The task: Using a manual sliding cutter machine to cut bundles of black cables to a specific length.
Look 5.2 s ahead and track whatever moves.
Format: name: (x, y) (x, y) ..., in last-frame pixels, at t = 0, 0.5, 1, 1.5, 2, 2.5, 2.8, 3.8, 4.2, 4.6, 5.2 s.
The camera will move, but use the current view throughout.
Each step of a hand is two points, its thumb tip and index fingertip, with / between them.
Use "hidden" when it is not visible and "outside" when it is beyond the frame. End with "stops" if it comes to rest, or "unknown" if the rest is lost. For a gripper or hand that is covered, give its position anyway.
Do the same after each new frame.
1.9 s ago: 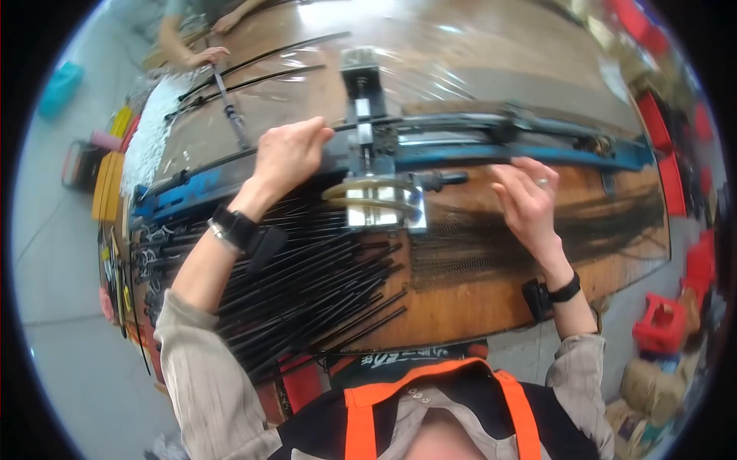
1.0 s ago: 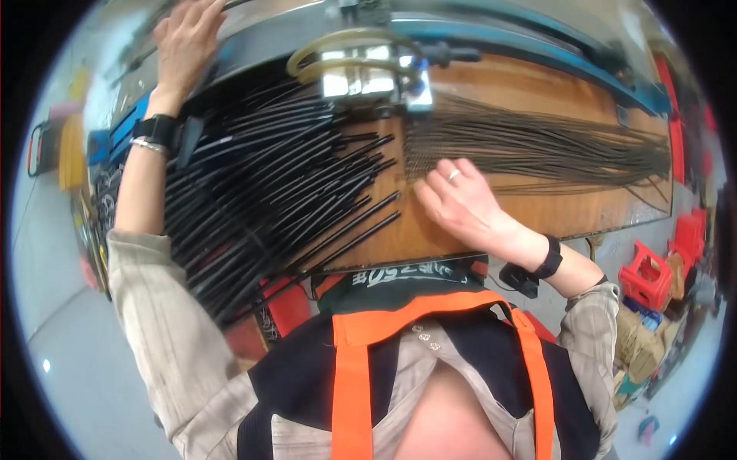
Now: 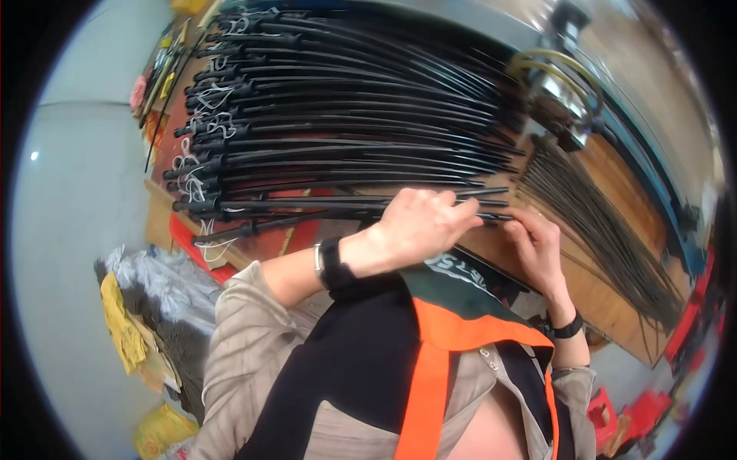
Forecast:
bundle of black tube shafts: (351, 212) (373, 214) (381, 214) (379, 227) (382, 228) (373, 231) (375, 234) (383, 239) (375, 242) (393, 232) (387, 230)
left hand: (473, 221)/(466, 209) (471, 244)/(469, 229) (437, 203)/(442, 194) (442, 231)/(451, 225) (436, 219)/(435, 213) (430, 225)/(426, 217) (438, 225)/(432, 215) (462, 236)/(449, 233) (466, 236)/(454, 232) (461, 215)/(458, 208) (447, 217)/(450, 209)
right hand: (506, 223)/(503, 210) (501, 240)/(501, 215) (512, 208)/(514, 193) (502, 234)/(504, 218) (525, 208)/(524, 195) (497, 230)/(503, 216) (493, 237)/(498, 223) (508, 245)/(513, 230) (513, 251)/(503, 225) (519, 206)/(520, 183) (520, 226)/(524, 198)

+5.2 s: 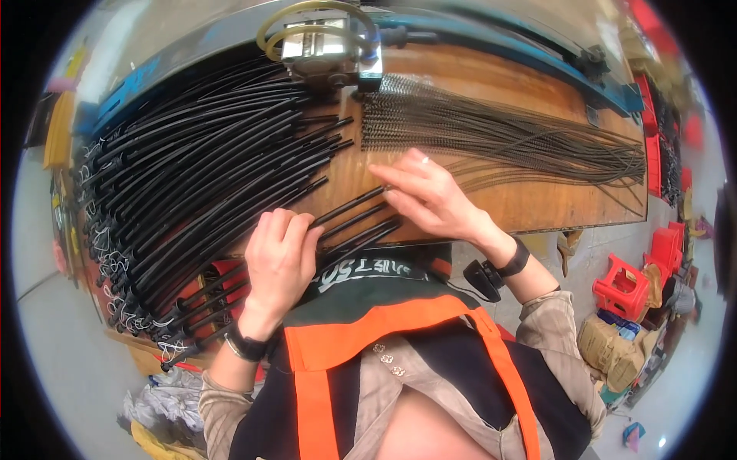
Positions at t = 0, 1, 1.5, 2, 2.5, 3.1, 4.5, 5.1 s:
bundle of long coil springs: (518, 172) (519, 175) (522, 177) (511, 174) (516, 176) (509, 180) (514, 176) (533, 178)
left hand: (315, 230)/(309, 223) (333, 242)/(329, 234) (288, 221)/(282, 212) (312, 225)/(307, 221) (329, 232)/(323, 233) (353, 232)/(350, 227) (344, 230)/(342, 210) (339, 256)/(343, 211)
right hand: (392, 192)/(376, 165) (399, 213)/(386, 195) (408, 160)/(399, 149) (379, 204)/(375, 189) (383, 212)/(382, 196) (386, 220)/(371, 201) (389, 213)/(375, 193) (418, 228)/(412, 185)

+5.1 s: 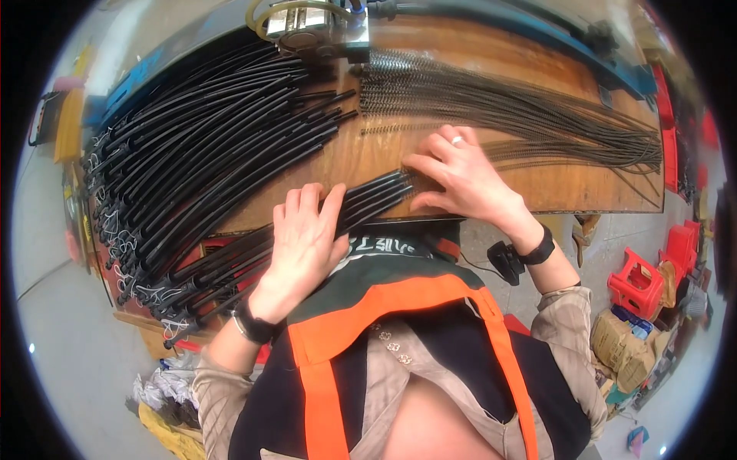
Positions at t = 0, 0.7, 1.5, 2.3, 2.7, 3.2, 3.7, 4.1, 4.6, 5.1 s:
bundle of black tube shafts: (276, 244) (281, 236) (302, 38) (302, 13) (243, 90) (206, 120) (220, 132) (225, 129) (195, 142) (206, 131)
bundle of long coil springs: (541, 153) (552, 152) (608, 143) (607, 118) (564, 122) (540, 118) (527, 131) (520, 122) (545, 108) (552, 129)
left hand: (339, 234)/(341, 187) (359, 212)/(358, 199) (418, 41)/(435, 32) (444, 23)/(457, 15) (349, 76)/(357, 64) (282, 105)/(289, 94) (301, 121)/(294, 103) (290, 126)/(281, 104) (299, 127)/(279, 110) (317, 135)/(312, 108)
right hand: (420, 204)/(413, 160) (462, 163)/(463, 150) (526, 89)/(539, 63) (567, 71)/(573, 59) (493, 85)/(488, 63) (415, 104)/(413, 83) (402, 118)/(399, 79) (395, 114)/(409, 100) (404, 109)/(397, 87) unknown

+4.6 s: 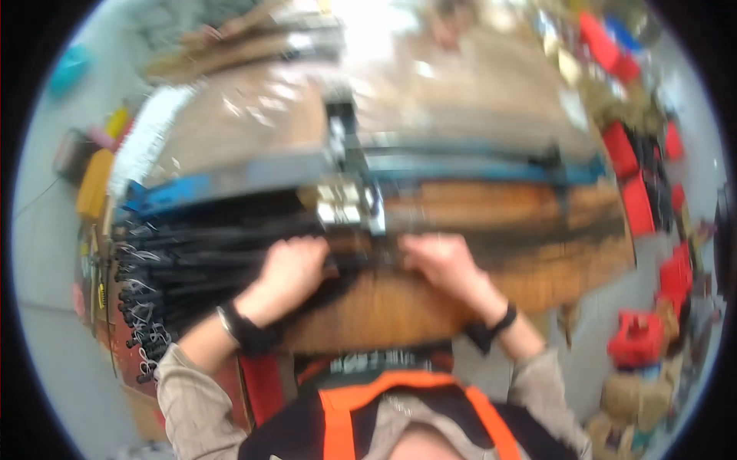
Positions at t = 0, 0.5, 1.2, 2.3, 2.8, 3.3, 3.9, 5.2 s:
bundle of black tube shafts: (236, 264) (242, 259) (229, 280) (254, 269) (246, 267) stops
bundle of long coil springs: (512, 244) (516, 261) (493, 257) (511, 250) stops
black tube shaft: hidden hidden hidden hidden (254, 330) (273, 336) (303, 330) (396, 170)
long coil spring: hidden hidden hidden hidden (487, 283) (500, 290) (518, 275) (587, 219)
left hand: (331, 273)/(316, 258) (343, 280)/(341, 259) (336, 293)/(328, 274) (333, 260)/(326, 238) (300, 318)/(294, 312) (316, 329)/(318, 316) (345, 316)/(347, 304) (409, 183)/(440, 172)
right hand: (410, 262)/(404, 247) (526, 84)/(520, 69) (398, 278)/(383, 253) (456, 266)/(464, 245) (423, 283)/(414, 274) (378, 307)/(377, 299) (396, 292)/(398, 275) (575, 221)/(589, 209)

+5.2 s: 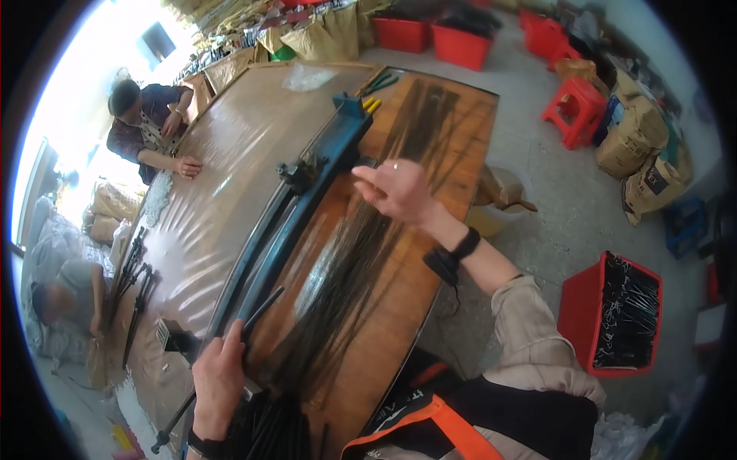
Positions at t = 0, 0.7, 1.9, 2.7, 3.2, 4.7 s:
black tube shaft: (213, 362) (219, 375) outside (203, 382) (203, 386) (161, 398)
long coil spring: (357, 184) (318, 234) (104, 344) (230, 297) (231, 288) hidden
left hand: (231, 353)/(232, 326) (222, 367)/(222, 341) outside (193, 397)/(191, 392) (196, 369)/(201, 375) (175, 398)/(170, 396)
right hand: (354, 198)/(343, 181) (286, 289)/(265, 274) (186, 363)/(185, 358) (276, 197)/(276, 194) (279, 197)/(280, 192) (301, 389)/(293, 386)

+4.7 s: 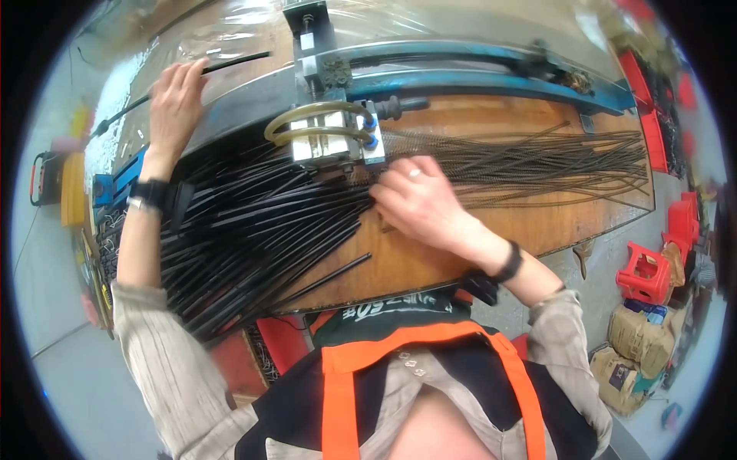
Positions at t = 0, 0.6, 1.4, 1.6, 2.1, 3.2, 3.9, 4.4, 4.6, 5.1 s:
black tube shaft: (170, 83) (197, 35) (197, 35) (197, 35) (197, 35) (197, 35) (197, 35) (197, 35) (197, 35) hidden
black tube shaft: hidden (266, 218) (214, 132) (97, 97) (102, 198) (184, 115) (236, 89) (237, 84) (188, 75) (194, 72)
long coil spring: hidden (505, 184) (498, 100) outside outside (455, 46) hidden hidden hidden hidden
left hand: (214, 77)/(211, 69) (286, 213)/(291, 201) (240, 126)/(251, 103) (118, 91)/(114, 80) (114, 180)/(109, 166) (307, 59)/(294, 72) (287, 68)/(276, 76) (279, 63)/(270, 64) (229, 68)/(225, 64) (283, 202)/(290, 185)
right hand: (387, 196)/(389, 186) (372, 197)/(382, 186) (490, 109)/(491, 93) (458, 67)/(451, 60) (295, 58)/(299, 53) (550, 64)/(551, 61) (455, 117)/(452, 94) (420, 122)/(424, 106) (393, 191)/(397, 178) (397, 188)/(396, 176)

